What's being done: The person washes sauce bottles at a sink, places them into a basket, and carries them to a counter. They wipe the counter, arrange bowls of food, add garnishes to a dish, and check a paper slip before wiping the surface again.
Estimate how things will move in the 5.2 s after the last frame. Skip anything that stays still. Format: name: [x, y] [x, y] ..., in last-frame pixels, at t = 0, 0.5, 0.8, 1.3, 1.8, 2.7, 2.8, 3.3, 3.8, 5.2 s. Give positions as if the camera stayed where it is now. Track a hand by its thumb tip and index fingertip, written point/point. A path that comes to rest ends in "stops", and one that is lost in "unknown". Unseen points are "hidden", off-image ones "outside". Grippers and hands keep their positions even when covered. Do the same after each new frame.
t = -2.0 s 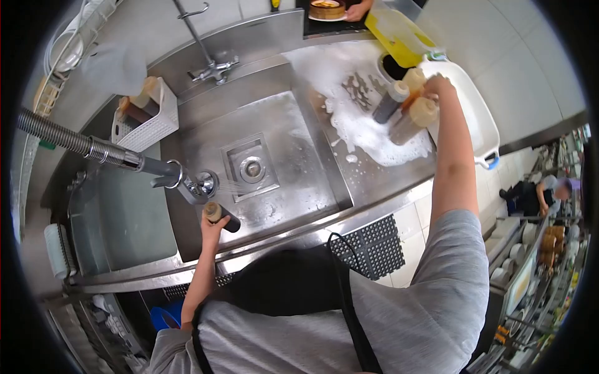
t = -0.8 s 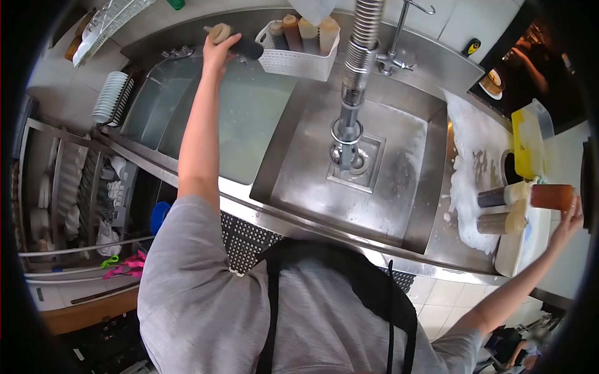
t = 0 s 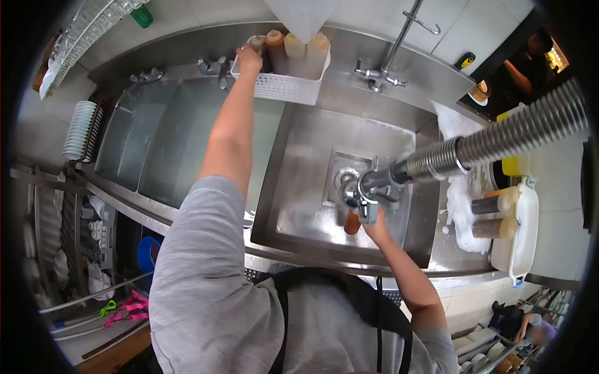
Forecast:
dark sauce bottle with tan cap: [257, 50] [266, 69] [266, 69] [266, 69] [266, 69] hidden hidden hidden hidden hidden
red-orange sauce bottle: [354, 220] [341, 207] [371, 213] [389, 242] [386, 245] [294, 242] [291, 239] stops
translucent nozzle cap of the red-orange bottle: hidden hidden [387, 205] [410, 233] [403, 246] [344, 202] [343, 202] [343, 197] [347, 199] [345, 202]
left hand: [257, 53]/[249, 44] [306, 161]/[304, 145] [368, 226]/[368, 203] [401, 245]/[404, 225] [394, 255]/[405, 233] [306, 256]/[306, 233] [304, 254]/[303, 231] [306, 251]/[306, 227] stops
right hand: [363, 211]/[363, 200] [357, 195]/[360, 186] [382, 207]/[391, 196] [402, 231]/[415, 222] [410, 249]/[407, 238] [349, 188]/[342, 187] [351, 187]/[343, 185] [349, 182]/[345, 179] [341, 201]/[349, 188] [337, 205]/[348, 189]

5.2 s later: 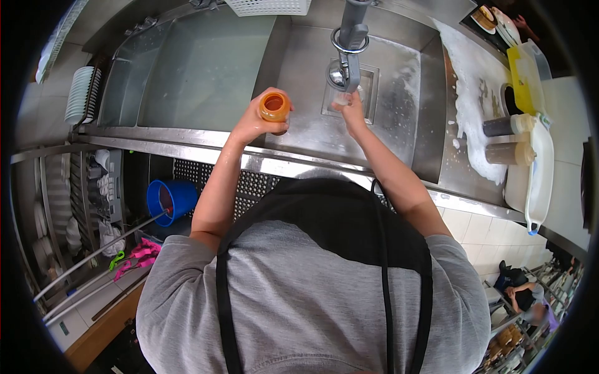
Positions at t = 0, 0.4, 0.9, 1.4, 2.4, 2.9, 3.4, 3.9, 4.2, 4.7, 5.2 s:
red-orange sauce bottle: [274, 109] [274, 110] [273, 110] [274, 109] [273, 109] [273, 109] [272, 109] [271, 109] [272, 109] [279, 112] [289, 116]
translucent nozzle cap of the red-orange bottle: [342, 99] [344, 98] [346, 97] [341, 101] [345, 98] [345, 100] [345, 100] [341, 104] [342, 99] [309, 100] [310, 112]
left hand: [287, 124]/[287, 100] [288, 125]/[287, 100] [287, 124]/[285, 99] [286, 122]/[286, 99] [286, 121]/[285, 98] [286, 122]/[285, 99] [285, 122]/[284, 98] [285, 122]/[283, 100] [285, 121]/[284, 100] [291, 121]/[289, 101] [301, 124]/[301, 105]
right hand: [333, 101]/[344, 86] [334, 98]/[345, 89] [341, 101]/[351, 86] [347, 90]/[344, 92] [338, 103]/[350, 84] [339, 100]/[348, 90] [350, 86]/[350, 86] [340, 93]/[341, 90] [334, 103]/[343, 87] [308, 108]/[307, 91] [315, 118]/[308, 100]

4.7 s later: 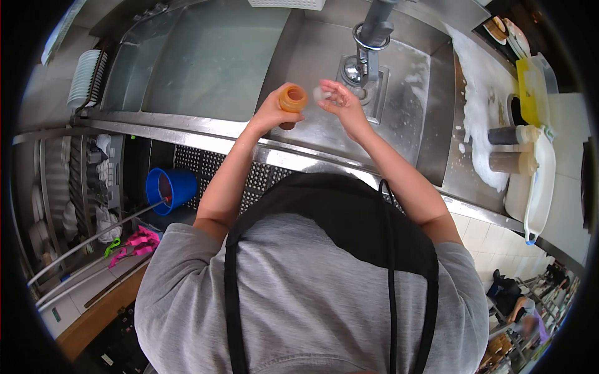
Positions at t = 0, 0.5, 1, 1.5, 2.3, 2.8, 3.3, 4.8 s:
red-orange sauce bottle: [291, 104] [301, 109] [320, 126] [334, 125] outside outside hidden outside
translucent nozzle cap of the red-orange bottle: [322, 94] [323, 106] [338, 127] [351, 129] outside hidden hidden hidden
large brown sauce bottle with yellowish cap: [513, 163] [513, 163] [513, 163] [513, 163] [513, 163] [513, 163] [517, 163] [350, 114]
left hand: [303, 114]/[302, 93] [312, 117]/[313, 98] [322, 139]/[337, 125] [337, 134]/[347, 119] outside outside outside [348, 88]/[354, 83]
right hand: [320, 102]/[320, 85] [327, 112]/[321, 93] [346, 135]/[341, 120] [355, 133]/[359, 115] [390, 122]/[388, 122] [437, 140]/[434, 139] [522, 154]/[534, 173] [348, 98]/[365, 78]

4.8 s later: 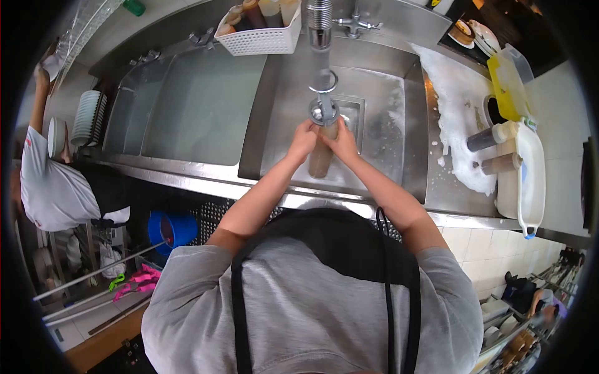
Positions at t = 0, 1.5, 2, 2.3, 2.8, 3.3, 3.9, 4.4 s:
large brown sauce bottle with yellowish cap: [323, 150] [491, 192] stops
dark sauce bottle with whitish cap: [489, 137] [489, 137] [476, 127] [354, 143] [344, 115] [372, 149] [275, 135] [223, 7]
slim brown sauce bottle: [501, 164] [501, 164] [501, 164] [501, 164] [501, 164] [501, 164] [504, 162] [444, 110]
translucent nozzle cap of the slim brown bottle: [518, 161] [518, 161] [518, 161] [518, 161] [518, 161] [518, 161] [497, 135] [465, 104]
left hand: [318, 126]/[323, 121] [322, 125]/[326, 116] [322, 126]/[322, 119] [323, 128]/[323, 122] [322, 125]/[323, 118] [378, 156]/[374, 131] [281, 130]/[272, 116] outside
right hand: [322, 135]/[335, 113] [511, 162]/[536, 168] [481, 119]/[500, 115] [354, 136]/[364, 114] [337, 114]/[348, 95] [375, 151]/[385, 120] [510, 148]/[521, 169] [448, 106]/[467, 100]

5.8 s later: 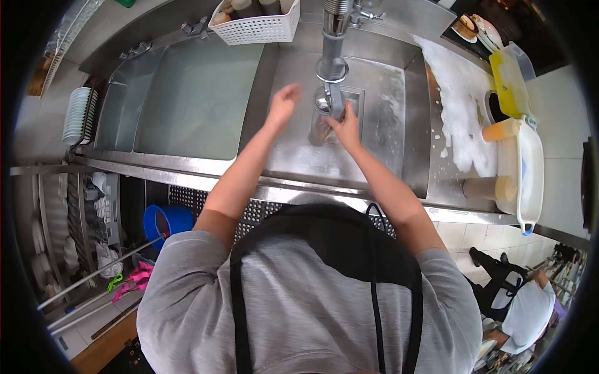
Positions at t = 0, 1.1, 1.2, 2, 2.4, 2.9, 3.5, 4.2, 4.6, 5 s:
slim brown sauce bottle: [321, 130] [351, 147] [350, 150] [285, 152] [276, 143] [274, 142] [300, 150] [311, 151] [312, 152] [300, 149]
translucent nozzle cap of the slim brown bottle: hidden [378, 147] [375, 151] [323, 123] [324, 122] [324, 120] [341, 139] [342, 155] [341, 157] [335, 146]
left hand: [299, 92]/[300, 81] [365, 159]/[374, 133] [362, 161]/[371, 136] [296, 161]/[293, 136] [287, 153]/[283, 127] [285, 151]/[281, 126] [309, 160]/[309, 136] [330, 162]/[336, 138] [328, 164]/[333, 141] [327, 155]/[326, 136]
right hand: [326, 116]/[338, 103] [379, 151]/[384, 137] [376, 155]/[379, 140] [327, 103]/[321, 100] [329, 103]/[325, 101] [328, 100]/[323, 98] [335, 140]/[339, 127] [342, 147]/[350, 144] [340, 154]/[346, 141] [329, 143]/[338, 137]

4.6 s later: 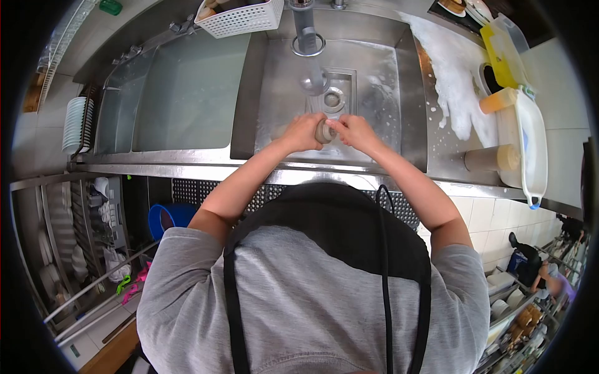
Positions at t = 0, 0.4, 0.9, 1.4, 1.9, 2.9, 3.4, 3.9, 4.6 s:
large brown sauce bottle with yellowish cap: [491, 158] [491, 158] [491, 158] [491, 158] [492, 157] [323, 121] [329, 92] [353, 110] [342, 124]
slim brown sauce bottle: [304, 131] [292, 129] [240, 38] outside outside hidden hidden hidden hidden
translucent nozzle cap of the slim brown bottle: [332, 131] [326, 121] [222, 18] outside hidden hidden hidden hidden hidden
left hand: [321, 140]/[324, 117] [319, 131]/[316, 112] [248, 25]/[237, 12] outside outside [312, 100]/[310, 88] [337, 105]/[332, 88] [380, 123]/[373, 86] [361, 139]/[363, 103]
right hand: [331, 129]/[337, 116] [319, 119]/[329, 113] [418, 91]/[422, 92] [505, 88]/[524, 103] [516, 134]/[538, 151] [320, 111]/[328, 88] [340, 92]/[357, 73] [365, 102]/[381, 85] [373, 127]/[365, 109]

